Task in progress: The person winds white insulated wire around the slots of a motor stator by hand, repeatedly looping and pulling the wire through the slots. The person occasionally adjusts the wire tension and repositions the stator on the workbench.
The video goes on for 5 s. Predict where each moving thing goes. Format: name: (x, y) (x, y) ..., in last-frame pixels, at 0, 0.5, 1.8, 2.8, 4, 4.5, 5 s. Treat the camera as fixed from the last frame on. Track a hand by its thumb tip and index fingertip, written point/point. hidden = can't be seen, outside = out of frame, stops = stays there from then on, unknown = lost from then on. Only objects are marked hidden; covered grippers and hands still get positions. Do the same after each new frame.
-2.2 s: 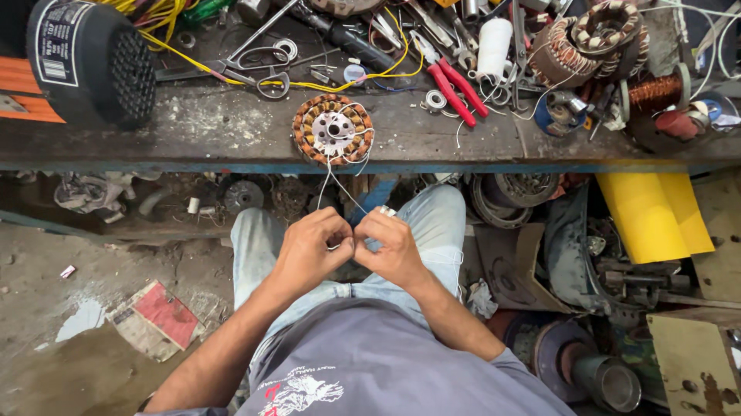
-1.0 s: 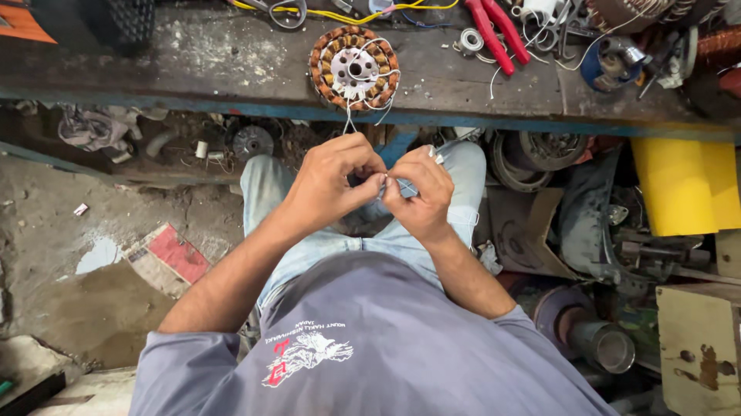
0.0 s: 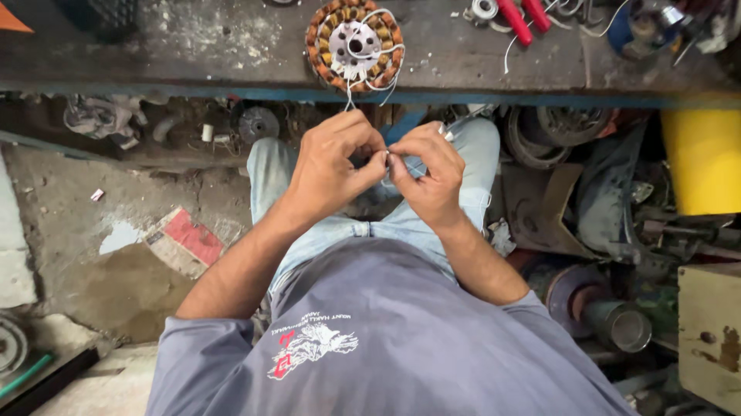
left hand: (383, 158)/(375, 151) (383, 162)/(377, 154) (383, 165)/(375, 156) (375, 169)/(369, 162) (378, 168)/(371, 161) (383, 176)/(378, 174) (382, 169)/(375, 164)
right hand: (392, 155)/(399, 150) (392, 159)/(396, 157) (386, 160)/(394, 158) (378, 165)/(387, 163) (382, 163)/(393, 161) (386, 171)/(396, 170) (388, 166)/(400, 162)

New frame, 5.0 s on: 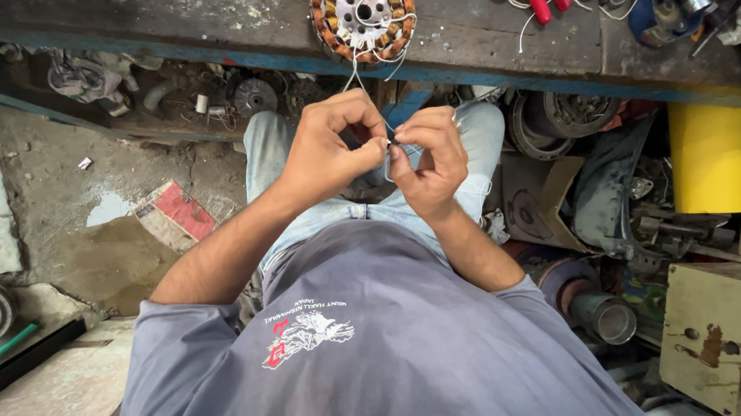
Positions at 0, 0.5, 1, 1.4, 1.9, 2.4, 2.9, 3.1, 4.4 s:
thin white wire: (388, 142) (389, 136) (392, 143) (390, 137) (391, 130) (372, 96) (361, 114) (356, 129) (356, 156)
left hand: (380, 144)/(373, 139) (383, 145)/(377, 136) (387, 146)/(381, 144) (385, 139)/(382, 136) (386, 144)/(380, 137) (360, 149)/(354, 140) (361, 155)/(357, 148) (357, 167)/(352, 154) (354, 168)/(343, 159)
right hand: (387, 142)/(400, 138) (385, 138)/(396, 137) (394, 144)/(402, 141) (392, 141)/(397, 139) (390, 137)/(399, 137) (365, 142)/(376, 137) (367, 150)/(374, 147) (360, 156)/(364, 154) (365, 156)/(369, 152)

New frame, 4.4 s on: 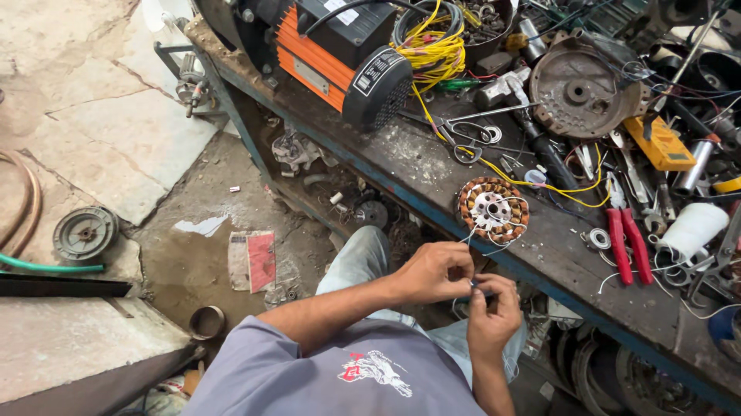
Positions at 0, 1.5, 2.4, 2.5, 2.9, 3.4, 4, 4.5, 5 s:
thin white wire: (472, 281) (511, 289) (504, 282) (501, 278) (495, 291) (490, 286) (488, 287) (481, 277) (476, 290)
left hand: (471, 286)/(466, 277) (506, 288)/(501, 285) (496, 287)/(493, 284) (492, 290)/(491, 286) (492, 288)/(487, 285) (484, 284)/(478, 282) (487, 282)/(478, 282) (475, 279)/(472, 278) (476, 284)/(471, 282)
right hand: (474, 286)/(480, 285) (518, 293)/(527, 288) (502, 289)/(511, 288) (495, 292)/(504, 290) (499, 294)/(504, 295) (492, 290)/(500, 289) (494, 291)/(503, 282) (478, 288)/(483, 282) (470, 298)/(483, 285)

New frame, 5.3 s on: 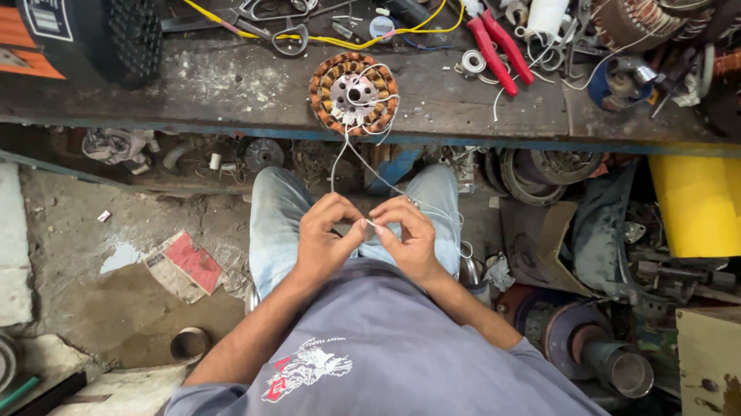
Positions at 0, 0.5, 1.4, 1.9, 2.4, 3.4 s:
thin white wire: (370, 222) (370, 225) (372, 228) (352, 231) (354, 232) (354, 220)
left hand: (366, 222)/(358, 220) (365, 226)/(358, 226) (357, 217)/(354, 221) (344, 212)/(345, 214) (348, 226)/(346, 227) (347, 225)/(346, 227)
right hand: (377, 227)/(379, 222) (375, 226)/(377, 221) (395, 231)/(396, 229) (358, 246)/(358, 247) (365, 236)/(364, 245) (371, 205)/(377, 196)

